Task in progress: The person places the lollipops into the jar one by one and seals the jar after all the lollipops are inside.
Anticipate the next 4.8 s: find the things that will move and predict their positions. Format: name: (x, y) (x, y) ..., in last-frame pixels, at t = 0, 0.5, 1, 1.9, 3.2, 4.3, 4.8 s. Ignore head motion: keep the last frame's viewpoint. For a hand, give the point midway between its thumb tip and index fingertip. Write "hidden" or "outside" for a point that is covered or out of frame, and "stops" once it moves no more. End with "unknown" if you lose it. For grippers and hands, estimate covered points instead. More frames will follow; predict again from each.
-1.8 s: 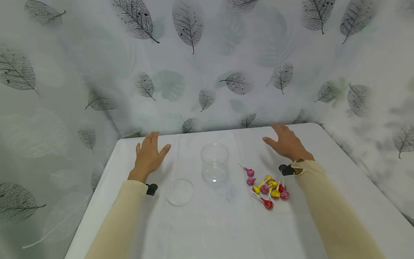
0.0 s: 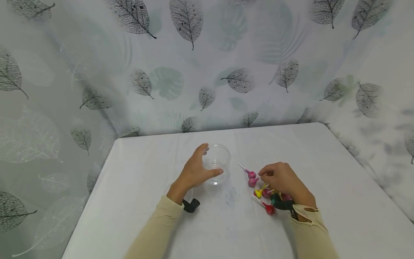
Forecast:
pink lollipop: (252, 183) (248, 162) (247, 155) (242, 153) (234, 152) (222, 160) (219, 163)
right hand: (261, 178) (260, 160) (261, 154) (258, 151) (250, 150) (237, 157) (232, 159)

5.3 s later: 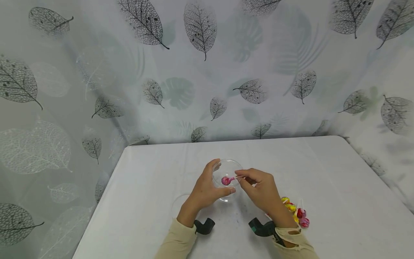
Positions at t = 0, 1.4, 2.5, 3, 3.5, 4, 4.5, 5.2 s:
pink lollipop: hidden hidden (279, 209) (278, 211) (276, 214) (275, 202) (268, 191) (262, 181)
right hand: (238, 177) (263, 165) (284, 212) (277, 213) (282, 210) (287, 198) (283, 187) (277, 177)

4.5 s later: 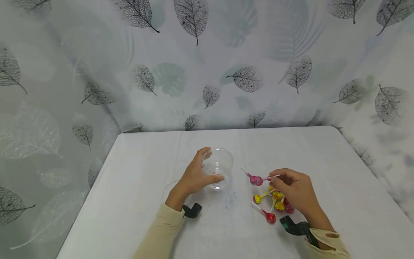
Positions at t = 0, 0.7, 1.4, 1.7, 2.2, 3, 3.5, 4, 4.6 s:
pink lollipop: (258, 181) (252, 171) (246, 164) (245, 164) (242, 161) (228, 158) (221, 160) (218, 164) (218, 168)
right hand: (272, 177) (267, 167) (261, 160) (261, 160) (258, 159) (243, 156) (235, 158) (231, 160) (226, 165)

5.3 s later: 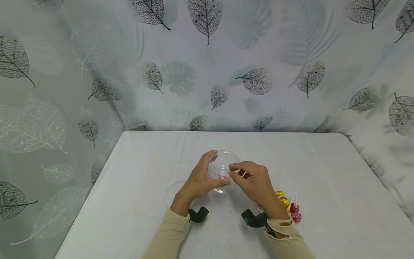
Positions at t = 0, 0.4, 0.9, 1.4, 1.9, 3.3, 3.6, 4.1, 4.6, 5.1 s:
pink lollipop: (260, 185) (260, 185) (260, 185) hidden hidden (260, 168) (259, 167) (258, 166) stops
right hand: (231, 171) (239, 165) (262, 166) (260, 183) (267, 174) (269, 168) (269, 167) (267, 166) stops

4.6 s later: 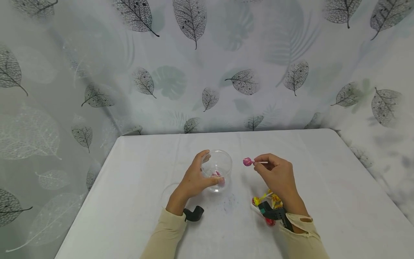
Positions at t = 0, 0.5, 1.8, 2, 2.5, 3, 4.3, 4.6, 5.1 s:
pink lollipop: (247, 161) (246, 160) (235, 162) (233, 162) (229, 161) (226, 161) (220, 166) (222, 173) (222, 173)
right hand: (257, 162) (255, 161) (245, 163) (243, 163) (239, 163) (235, 162) (227, 165) (227, 165) (237, 164)

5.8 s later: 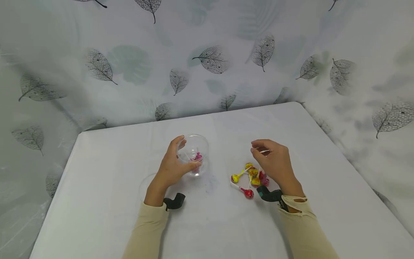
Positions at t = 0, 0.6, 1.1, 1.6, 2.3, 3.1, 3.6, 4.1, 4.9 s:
pink lollipop: (265, 182) (265, 182) (265, 182) (268, 182) (265, 176) (263, 169) (262, 166) (260, 165) (256, 162)
right hand: (254, 147) (263, 159) (264, 172) (268, 173) (273, 166) (272, 160) (271, 157) (269, 156) (266, 153)

